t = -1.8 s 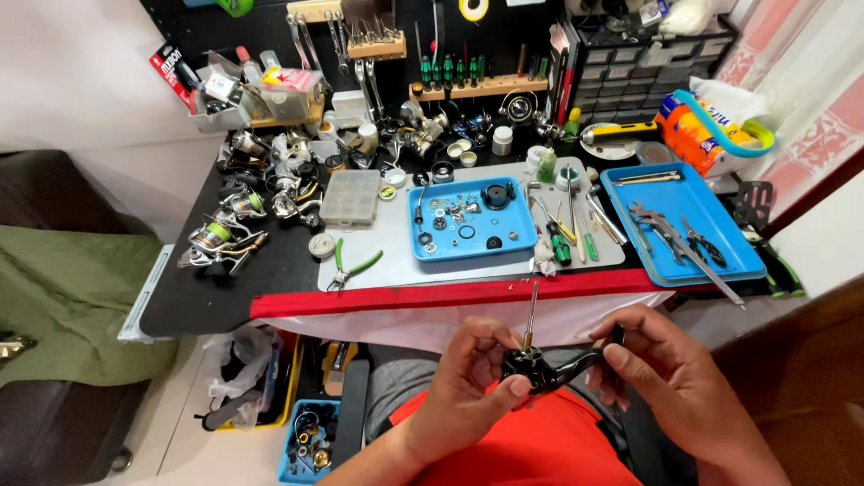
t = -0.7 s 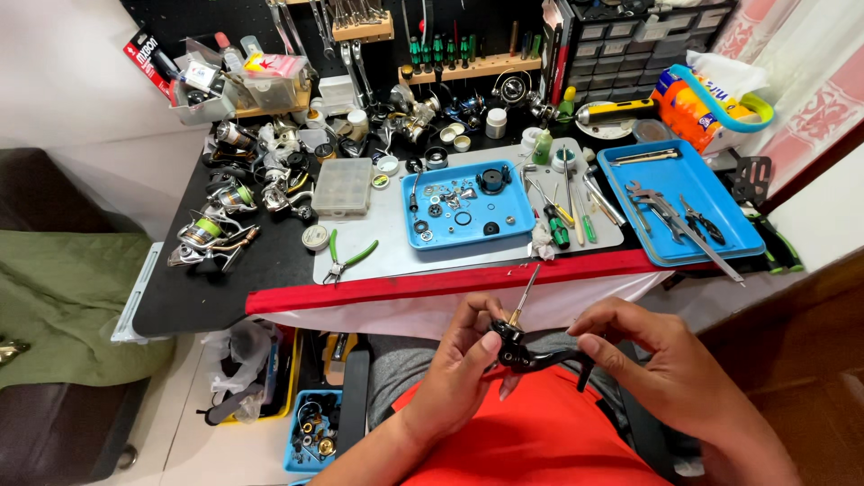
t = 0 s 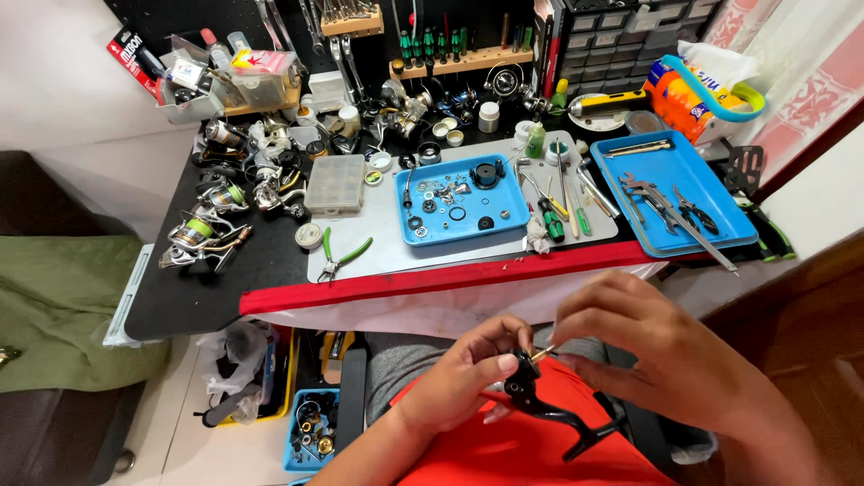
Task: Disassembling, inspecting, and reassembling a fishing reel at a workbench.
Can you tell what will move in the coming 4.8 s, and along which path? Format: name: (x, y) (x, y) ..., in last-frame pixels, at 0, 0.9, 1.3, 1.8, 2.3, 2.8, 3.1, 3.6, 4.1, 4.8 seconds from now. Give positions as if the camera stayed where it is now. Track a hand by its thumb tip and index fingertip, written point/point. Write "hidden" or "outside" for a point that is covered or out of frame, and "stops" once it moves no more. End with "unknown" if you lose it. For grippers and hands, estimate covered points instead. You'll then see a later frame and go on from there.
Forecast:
black fishing reel body with shaft: (524, 385) (529, 403) (530, 407) (531, 403) (530, 404) (515, 344) (498, 288) (495, 288) (493, 285) (495, 296)
left hand: (520, 360)/(528, 350) (534, 379)/(537, 367) (529, 388)/(534, 372) (532, 386)/(535, 370) (530, 388)/(532, 374) (499, 330)/(502, 314) (478, 295)/(467, 261) (480, 304)/(480, 268) (480, 303)/(478, 269) (478, 312)/(480, 275)
right hand: (563, 366)/(555, 348) (555, 372)/(574, 376) (561, 386)/(556, 380) (559, 384)/(553, 375) (546, 380)/(571, 382) (590, 291)/(553, 287) (559, 288)/(548, 265) (569, 302)/(564, 287) (566, 308)/(561, 293) (568, 311)/(563, 283)

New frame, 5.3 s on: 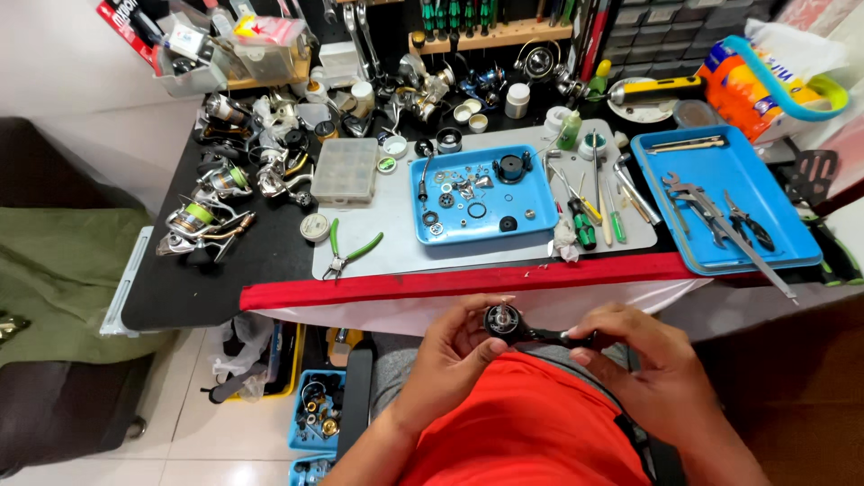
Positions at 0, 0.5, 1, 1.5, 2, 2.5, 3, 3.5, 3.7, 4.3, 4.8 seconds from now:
black fishing reel body with shaft: (509, 324) (469, 255) (457, 63) (498, 10) (493, 19) (487, 16) (488, 21) (493, 36) stops
left hand: (504, 342)/(506, 301) (466, 264)/(466, 242) (456, 78)/(454, 50) (500, 34)/outside (496, 41)/(502, 5) (491, 33)/(498, 2) (492, 36)/(501, 8) (494, 52)/(500, 27) stops
right hand: (575, 351)/(575, 338) (528, 299)/(528, 255) (573, 216)/(577, 211) (577, 218)/(575, 222) stops

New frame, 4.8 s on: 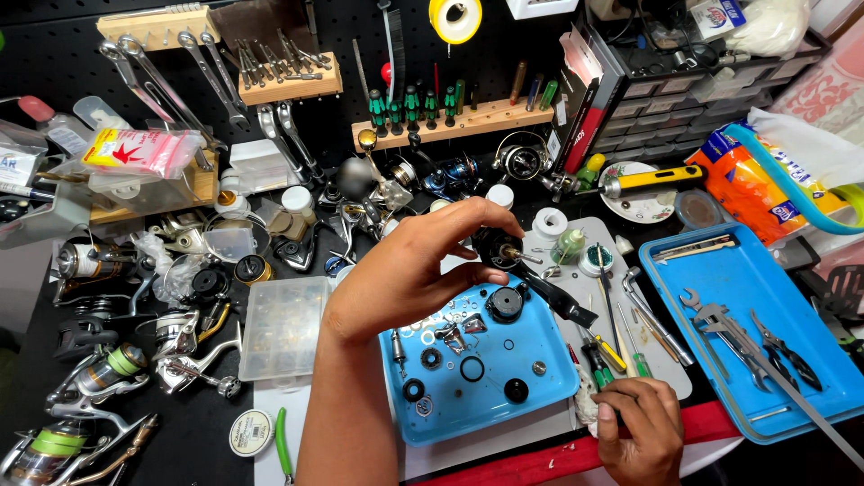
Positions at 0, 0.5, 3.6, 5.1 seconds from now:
black fishing reel body with shaft: (504, 251) (502, 253) (514, 326) (512, 366)
left hand: (508, 276)/(519, 237) (508, 278)/(518, 242) (526, 346)/(515, 308) (405, 399)/(403, 388)
right hand: (604, 403)/(595, 397) (603, 403)/(595, 399) (780, 465)/(769, 426) (553, 373)/(535, 357)

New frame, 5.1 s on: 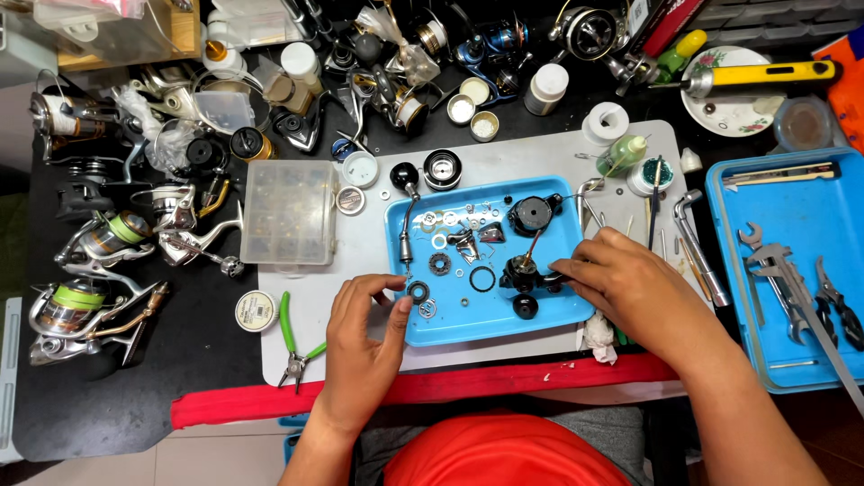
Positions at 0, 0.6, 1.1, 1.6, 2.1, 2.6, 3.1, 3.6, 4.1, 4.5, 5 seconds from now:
black fishing reel body with shaft: (527, 275) (521, 274) (520, 271) (508, 265) stops
round roller clutch bearing: (440, 263) (440, 263) (436, 260) (389, 292) (387, 304) (391, 308) (395, 312) (393, 313) (373, 300) stops
left hand: (404, 300)/(404, 287) (428, 290)/(418, 266) (439, 272)/(425, 253) (395, 310)/(383, 282) (398, 322)/(381, 295) (400, 325)/(384, 297) (407, 330)/(384, 307) (408, 331)/(383, 310) (388, 316)/(364, 293) (389, 314)/(373, 286) (389, 317)/(373, 287)
right hand: (570, 289)/(553, 270) (569, 281)/(546, 264) (565, 278)/(548, 259) (567, 265)/(563, 241) (422, 305)/(424, 298) (423, 304)/(430, 299) (446, 311)/(437, 303) (444, 314)/(443, 308) (425, 307)/(426, 303) (429, 323)/(426, 311) (415, 320)/(420, 315)

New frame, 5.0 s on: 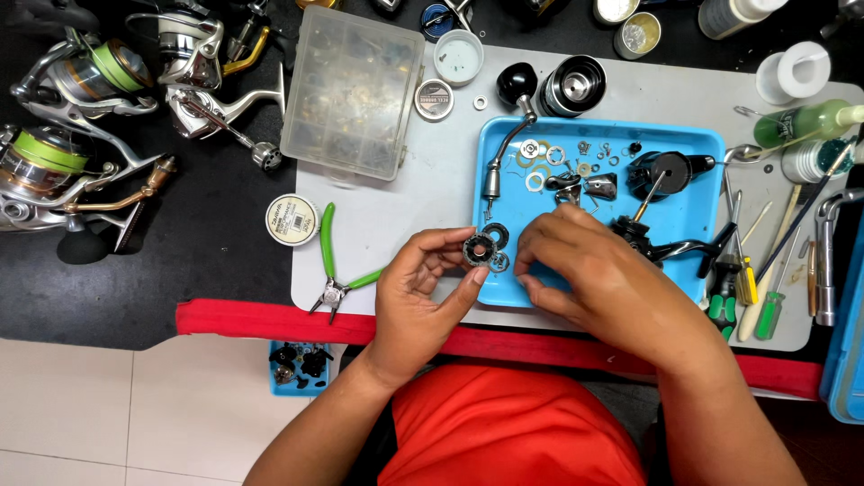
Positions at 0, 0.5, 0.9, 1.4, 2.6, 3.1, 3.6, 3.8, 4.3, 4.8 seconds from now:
round roller clutch bearing: (479, 250) (522, 287) (551, 292) (563, 294) (559, 302) (558, 298) (556, 297) (517, 276) (464, 257) (465, 259)
tiny metal screw: hidden (567, 301) (572, 287) (575, 278) hidden hidden hidden hidden hidden hidden
left hand: (484, 274)/(469, 230) (523, 316)/(513, 267) (554, 320)/(540, 274) (565, 318)/(549, 284) (560, 327)/(545, 290) (559, 326)/(544, 281) (558, 325)/(542, 280) (523, 307)/(501, 264) (436, 261)/(448, 246) (446, 264)/(448, 248)
right hand: (516, 285)/(522, 279) (577, 313)/(580, 301) (588, 295)/(587, 289) (583, 289)/(589, 283) (586, 299)/(586, 276) (583, 295)/(586, 280) (581, 292)/(584, 279) (590, 272)/(589, 255) (505, 289)/(509, 277) (501, 278)/(514, 274)

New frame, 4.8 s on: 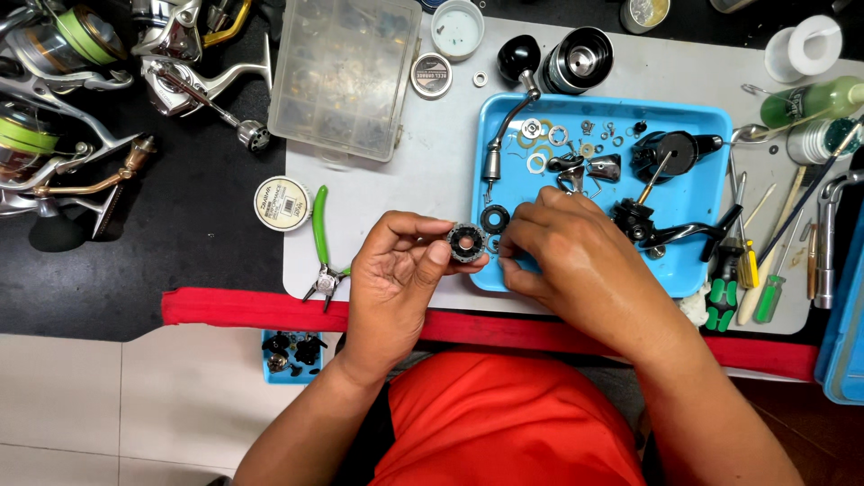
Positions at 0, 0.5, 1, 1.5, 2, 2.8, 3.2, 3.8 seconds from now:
round roller clutch bearing: (466, 243) (471, 245) (508, 256) (552, 268) (571, 276) (585, 287) (586, 291) (556, 273)
left hand: (446, 248)/(447, 231) (453, 251)/(448, 234) (491, 264)/(494, 238) (536, 279)/(536, 253) (554, 289)/(551, 258) (570, 306)/(568, 279) (571, 311)/(574, 284) (539, 284)/(540, 256)
right hand: (501, 263)/(515, 259) (492, 265)/(511, 259) (561, 281)/(576, 276) (587, 283)/(591, 273) (596, 292)/(616, 273) (599, 301)/(625, 289) (602, 309)/(626, 297) (608, 290)/(622, 265)

